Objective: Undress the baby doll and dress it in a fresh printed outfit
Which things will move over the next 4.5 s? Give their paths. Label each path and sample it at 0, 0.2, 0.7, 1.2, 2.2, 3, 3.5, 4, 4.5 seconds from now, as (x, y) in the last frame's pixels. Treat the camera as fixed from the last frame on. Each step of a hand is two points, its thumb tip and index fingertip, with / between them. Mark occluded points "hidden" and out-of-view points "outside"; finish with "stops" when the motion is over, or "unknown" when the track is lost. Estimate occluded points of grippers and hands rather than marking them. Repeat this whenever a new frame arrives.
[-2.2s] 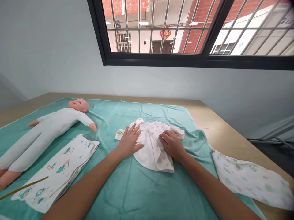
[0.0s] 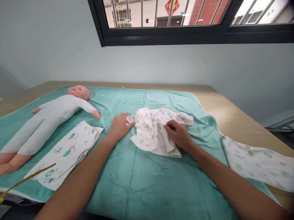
white printed baby shirt: (156, 130) (156, 130) (155, 130) (159, 129) (159, 130) (155, 133) (152, 135) (154, 133) (154, 131)
left hand: (133, 122)/(130, 114) (126, 115)/(125, 114) (139, 123)/(140, 121) (148, 147)/(156, 138) (145, 128)/(144, 131) (132, 144)/(132, 145) (104, 134)/(102, 136) (135, 127)/(135, 122) (132, 112)/(131, 117)
right hand: (165, 126)/(167, 128) (165, 128)/(164, 128) (176, 121)/(174, 118) (189, 117)/(189, 117) (175, 126)/(176, 128) (171, 154)/(175, 157) (195, 142)/(195, 146) (176, 136)/(175, 127) (179, 113)/(178, 117)

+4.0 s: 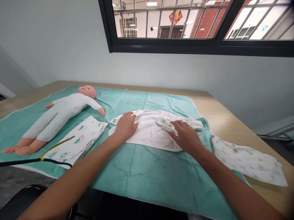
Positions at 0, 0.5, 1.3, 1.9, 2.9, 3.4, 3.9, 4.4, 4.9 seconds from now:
white printed baby shirt: (152, 129) (152, 128) (158, 128) (155, 128) (162, 125) (163, 127) (167, 126) (167, 126) (165, 128)
left hand: (136, 123)/(136, 119) (134, 110)/(132, 115) (153, 117)/(153, 112) (127, 121)/(122, 125) (123, 118)/(123, 117) (117, 116)/(118, 115) (122, 112)/(122, 111) (145, 113)/(148, 112) (143, 110)/(145, 109)
right hand: (170, 131)/(170, 124) (175, 113)/(174, 117) (184, 129)/(188, 132) (186, 136)/(189, 140) (140, 128)/(144, 120) (144, 122)/(145, 124) (150, 119)/(151, 118) (149, 120)/(151, 118) (146, 126)/(144, 124)

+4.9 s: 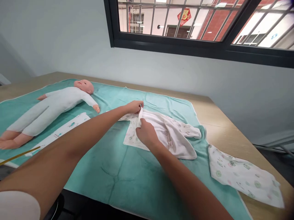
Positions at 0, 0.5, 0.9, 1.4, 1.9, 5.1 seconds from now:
white printed baby shirt: (161, 132) (154, 133) (153, 131) (159, 136) (158, 134) (123, 133)
baby doll with white cloth body: (57, 103) (57, 103) (57, 103) (57, 103) (57, 103) (102, 99)
left hand: (140, 110)/(143, 110) (138, 112)/(138, 109) (136, 110)/(139, 109) (162, 120)/(163, 120) (164, 116)/(168, 115) (87, 93)/(100, 93)
right hand: (140, 128)/(139, 126) (117, 146)/(114, 140) (159, 127)/(160, 122) (178, 137)/(188, 145) (181, 147)/(178, 131) (127, 83)/(126, 87)

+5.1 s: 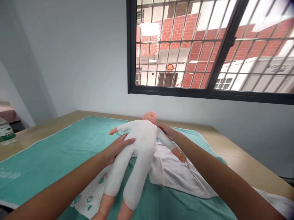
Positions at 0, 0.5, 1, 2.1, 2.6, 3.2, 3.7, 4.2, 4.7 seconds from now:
white printed baby shirt: (175, 169) (175, 169) (175, 169) (156, 164) (155, 161) (155, 163) (158, 164) (158, 162) (158, 161)
baby doll with white cloth body: (140, 141) (196, 171) (180, 161) (175, 158) (175, 156) (179, 159) (181, 159) stops
left hand: (136, 138)/(135, 135) (195, 181)/(177, 161) (175, 164)/(167, 156) (153, 154)/(148, 154) (149, 144)/(147, 147) (149, 140)/(146, 137) (154, 146)/(151, 139) (158, 146)/(156, 141) (151, 150)/(150, 151)

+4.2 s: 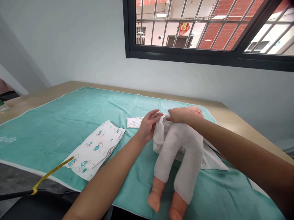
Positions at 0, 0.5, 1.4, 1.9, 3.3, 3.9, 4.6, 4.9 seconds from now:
white printed baby shirt: (160, 133) (158, 132) (158, 130) (155, 128) (158, 127) (169, 125) (162, 127) (164, 129)
baby doll with white cloth body: (185, 133) (186, 134) (181, 134) (178, 137) (178, 138) (182, 141) (177, 142) (187, 141)
left hand: (160, 116)/(159, 111) (152, 122)/(150, 123) (161, 115)/(158, 119) (157, 105)/(156, 109) (145, 132)/(150, 121) (156, 128)/(158, 122) (150, 126)/(153, 121) (156, 126)/(160, 119)
right hand: (166, 119)/(172, 119) (165, 121)/(169, 118) (163, 119)/(167, 118) (159, 125)/(163, 122) unknown

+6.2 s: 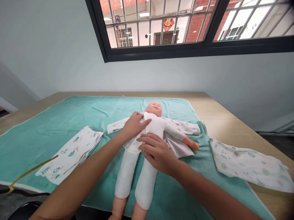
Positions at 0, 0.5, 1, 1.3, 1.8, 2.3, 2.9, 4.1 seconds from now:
white printed baby shirt: (138, 138) (169, 144) (166, 144) (172, 143) (167, 145) (170, 138) (174, 135) (168, 141)
left hand: (151, 120)/(147, 119) (160, 127)/(161, 121) (171, 131)/(173, 131) (172, 125)/(171, 122) (172, 123)/(174, 121) (170, 122)/(176, 115) (162, 119)/(164, 120) (169, 123)/(175, 119)
right hand: (145, 149)/(140, 153) (178, 118)/(177, 121) (165, 144)/(172, 149) (192, 141)/(195, 146) (170, 132)/(174, 134) (183, 120)/(179, 121) (201, 117)/(206, 118) (170, 127)/(172, 124)

